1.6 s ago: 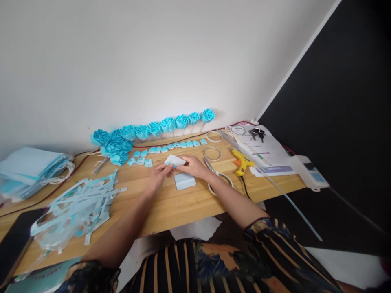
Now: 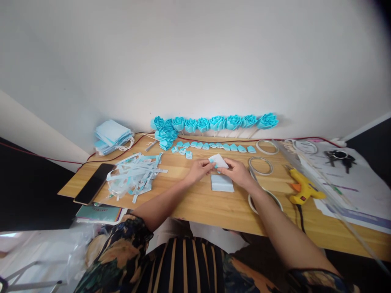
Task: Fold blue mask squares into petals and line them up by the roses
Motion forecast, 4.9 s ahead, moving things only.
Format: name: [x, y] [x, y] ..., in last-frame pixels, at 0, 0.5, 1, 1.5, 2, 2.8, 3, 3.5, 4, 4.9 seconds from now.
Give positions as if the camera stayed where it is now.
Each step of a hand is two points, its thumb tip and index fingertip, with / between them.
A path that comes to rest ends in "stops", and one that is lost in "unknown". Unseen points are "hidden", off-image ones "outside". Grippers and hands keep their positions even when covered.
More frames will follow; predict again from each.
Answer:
light blue mask square: [218, 162] [218, 160] [221, 158] [217, 161] [213, 160] [207, 154] [206, 152] [208, 154] [211, 156] [213, 157]
left hand: [218, 163]/[212, 169] [185, 140]/[174, 134] [207, 148]/[208, 147] [217, 166]/[211, 171] [213, 161]/[209, 167] [210, 158]/[205, 165] [208, 157]/[205, 163] [209, 157]/[205, 164] [211, 158]/[209, 165] [213, 160]/[208, 168]
right hand: [218, 168]/[216, 165] [218, 168]/[215, 162] [221, 165]/[217, 155] [217, 169]/[213, 159] [220, 164]/[219, 151] [194, 147]/[186, 141] [214, 150]/[207, 145] [212, 159]/[211, 147] [214, 163]/[214, 151] [214, 163]/[214, 150]

